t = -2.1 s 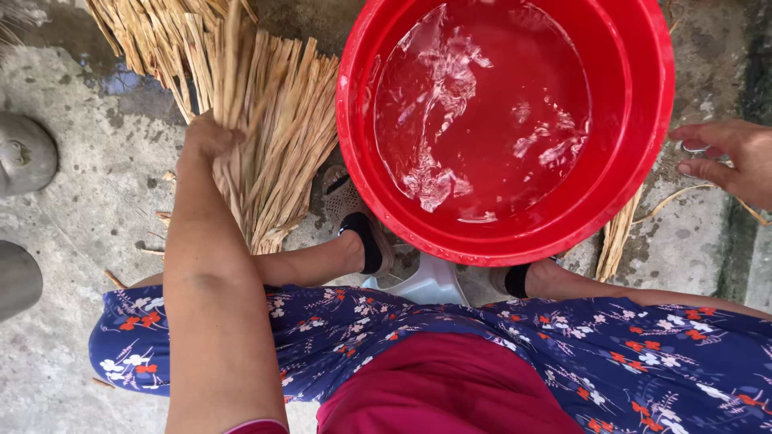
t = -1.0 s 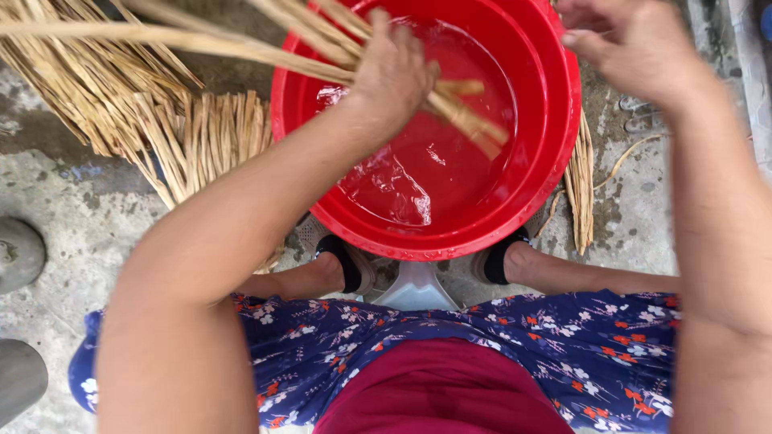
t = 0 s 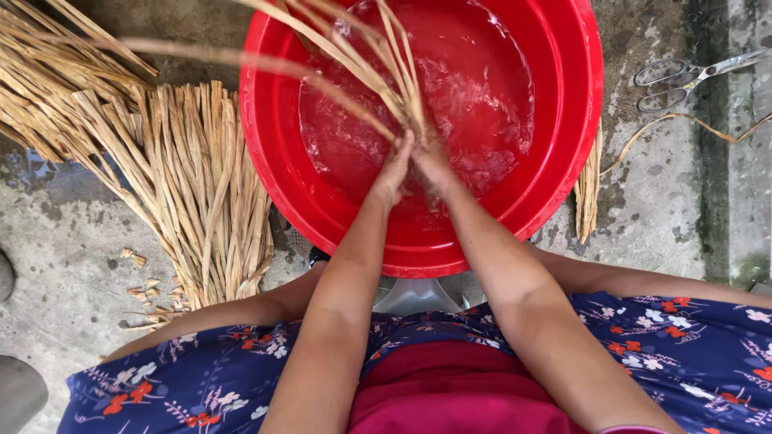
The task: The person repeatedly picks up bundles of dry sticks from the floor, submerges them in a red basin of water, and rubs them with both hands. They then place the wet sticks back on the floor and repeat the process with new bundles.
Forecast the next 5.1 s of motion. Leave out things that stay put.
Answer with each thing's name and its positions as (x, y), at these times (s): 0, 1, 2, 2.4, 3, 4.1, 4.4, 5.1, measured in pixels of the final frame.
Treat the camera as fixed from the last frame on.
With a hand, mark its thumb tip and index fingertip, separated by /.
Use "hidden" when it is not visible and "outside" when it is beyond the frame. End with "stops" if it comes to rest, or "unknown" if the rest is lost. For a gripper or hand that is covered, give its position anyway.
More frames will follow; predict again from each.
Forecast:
bundle of dry tan stalks: (380, 78) (404, 100) (404, 88) (469, 127) (475, 107) (407, 98) (410, 117) (394, 115)
left hand: (406, 129)/(396, 134) (416, 162)/(407, 161) (427, 190)/(422, 197) (372, 220)/(366, 205) (371, 204)/(375, 179) (423, 99)/(412, 99) (422, 140)/(419, 149) (386, 81)/(417, 88)
right hand: (407, 136)/(422, 127) (432, 135)/(433, 122) (403, 135)/(401, 134) (493, 71)/(494, 76) (462, 112)/(461, 109) (418, 98)/(418, 82) (399, 90)/(416, 76) (396, 99)/(391, 77)

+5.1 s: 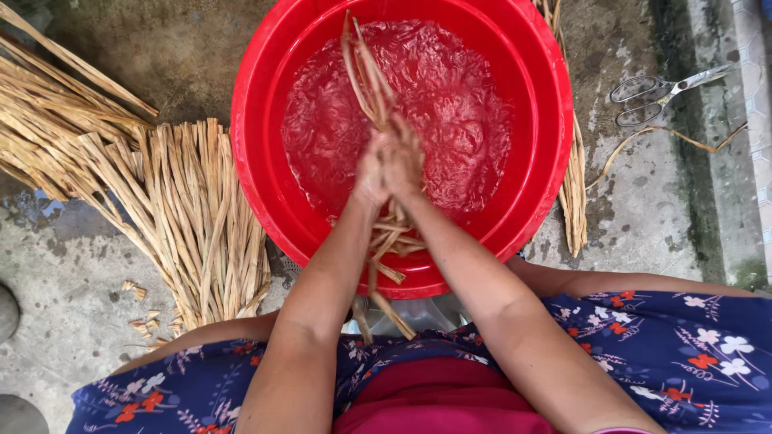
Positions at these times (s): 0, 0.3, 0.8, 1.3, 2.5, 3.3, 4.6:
bundle of dry tan stalks: (386, 151) (376, 145) (403, 171) (425, 192) (357, 139) (375, 130) (373, 144)
left hand: (376, 121)/(406, 124) (359, 118)/(389, 117) (414, 167)/(417, 187) (452, 180)/(454, 180) (372, 171)/(369, 168) (391, 154)/(408, 158) (407, 206)/(394, 202)
right hand: (387, 136)/(382, 115) (376, 133)/(362, 120) (397, 133)/(407, 127) (507, 87)/(476, 90) (372, 163)/(376, 167) (400, 135)/(413, 124) (399, 215)/(404, 208)

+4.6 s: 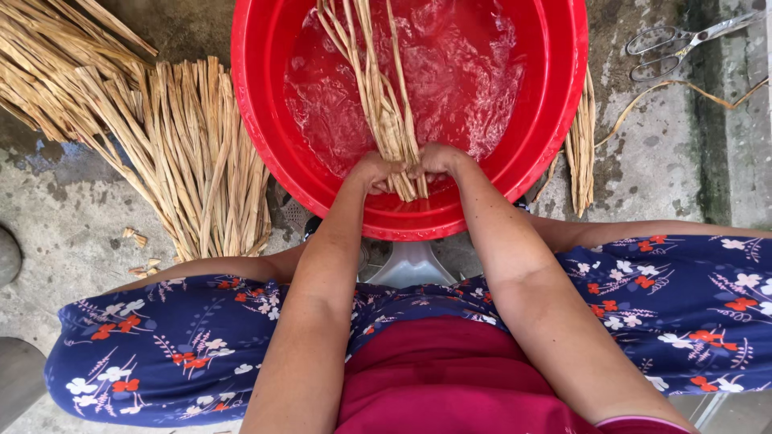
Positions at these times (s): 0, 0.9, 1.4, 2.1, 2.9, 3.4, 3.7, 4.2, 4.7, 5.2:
bundle of dry tan stalks: (380, 96) (384, 76) (421, 93) (407, 96) (407, 101) (402, 93) (429, 118) (368, 55) (414, 75) (408, 79)
left hand: (413, 163)/(400, 161) (396, 142)/(398, 148) (429, 179)/(413, 191) (395, 178)/(384, 193) (399, 196)/(387, 209) (367, 155)/(361, 163) (429, 225)/(408, 209) (369, 104)/(352, 69) (366, 151)/(369, 158) (387, 123)/(387, 126)
right hand: (405, 173)/(410, 168) (430, 120)/(425, 120) (421, 91)/(415, 92) (383, 101)/(383, 97) (385, 111)/(389, 98) (426, 57)/(415, 73) (431, 89)/(425, 95) (464, 82)/(457, 78) (428, 103)/(433, 101) (401, 121)/(401, 118)

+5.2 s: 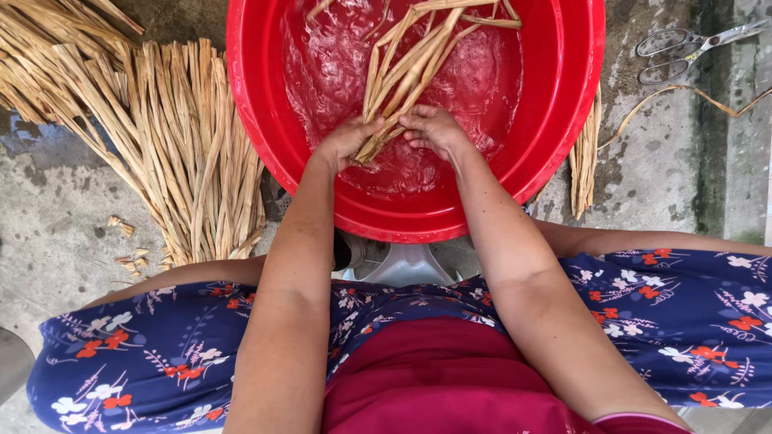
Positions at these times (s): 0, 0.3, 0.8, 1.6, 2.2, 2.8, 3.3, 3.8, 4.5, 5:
bundle of dry tan stalks: (410, 70) (409, 74) (401, 68) (429, 60) (376, 59) hidden (416, 26) (419, 43) (507, 84) (629, 115)
left hand: (386, 116)/(386, 119) (393, 115)/(390, 121) (383, 120)/(381, 130) (428, 169)/(422, 158) (387, 59)/(390, 64) outside (378, 103)/(371, 104) (419, 107)/(411, 115) outside (313, 15)/(302, 33)
right hand: (401, 114)/(401, 111) (402, 112)/(399, 103) (403, 114)/(409, 90) (417, 115)/(411, 118) (384, 133)/(394, 139) (618, 107)/(599, 109) (444, 111)/(442, 121) (379, 139)/(378, 143) (628, 167)/(609, 151) outside/(768, 101)

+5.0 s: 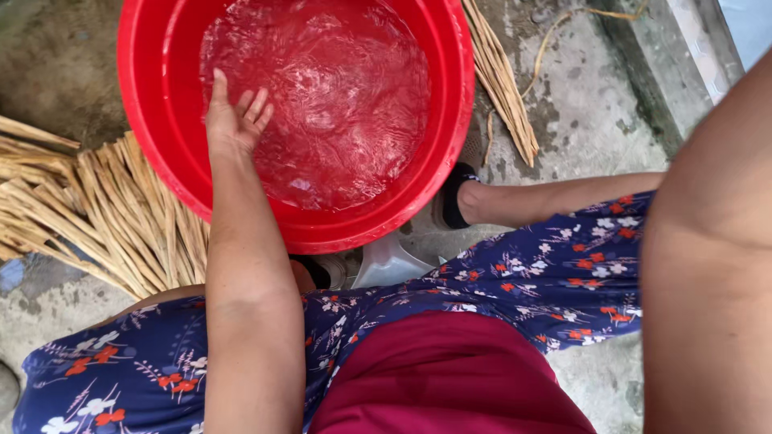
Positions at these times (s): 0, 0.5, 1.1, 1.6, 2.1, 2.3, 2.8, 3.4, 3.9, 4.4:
bundle of dry tan stalks: (456, 45) (588, 26) (503, 51) (474, 62) stops
bundle of dry tan stalks: hidden hidden hidden hidden (128, 205) (133, 209) (56, 201) (243, 71) (251, 88) (219, 76)
left hand: (214, 72)/(218, 91) (254, 100)/(251, 100) (248, 107)/(255, 107) unknown
right hand: outside (558, 54)/(557, 66) (521, 128)/(536, 115) (552, 55)/(562, 34) outside (483, 26)/(452, 1) (486, 14)/outside outside (325, 134)/(330, 123) (290, 146)/(281, 117)

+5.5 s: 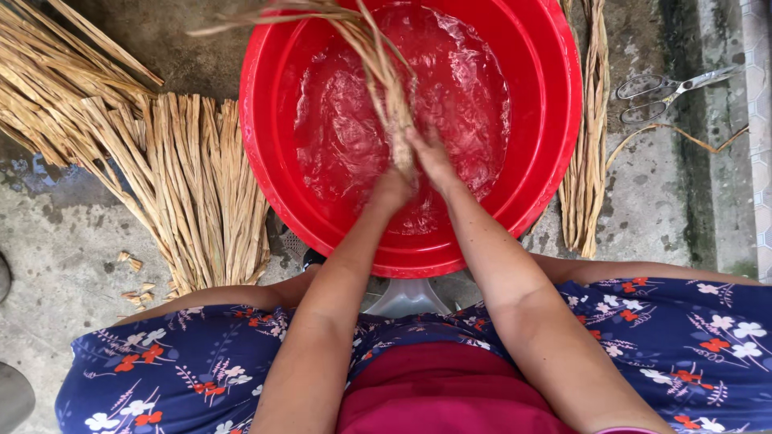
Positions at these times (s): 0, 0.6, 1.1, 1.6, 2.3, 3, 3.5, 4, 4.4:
bundle of dry tan stalks: (388, 90) (370, 104) (383, 127) (417, 131) (410, 128) (400, 160) (439, 197) (410, 147) (389, 111)
left hand: (414, 176)/(409, 174) (350, 123)/(375, 119) (373, 127)/(401, 132) (427, 162)/(420, 170) (408, 123)/(422, 118) (426, 166)/(432, 177) (491, 179)/(486, 189) unknown
right hand: (405, 129)/(425, 124) (359, 145)/(366, 120) (388, 141)/(389, 119) (404, 132)/(415, 120) (416, 119)/(419, 101) (396, 130)/(397, 134) (510, 77)/(478, 85) (499, 70)/(461, 74) (396, 139)/(406, 127)

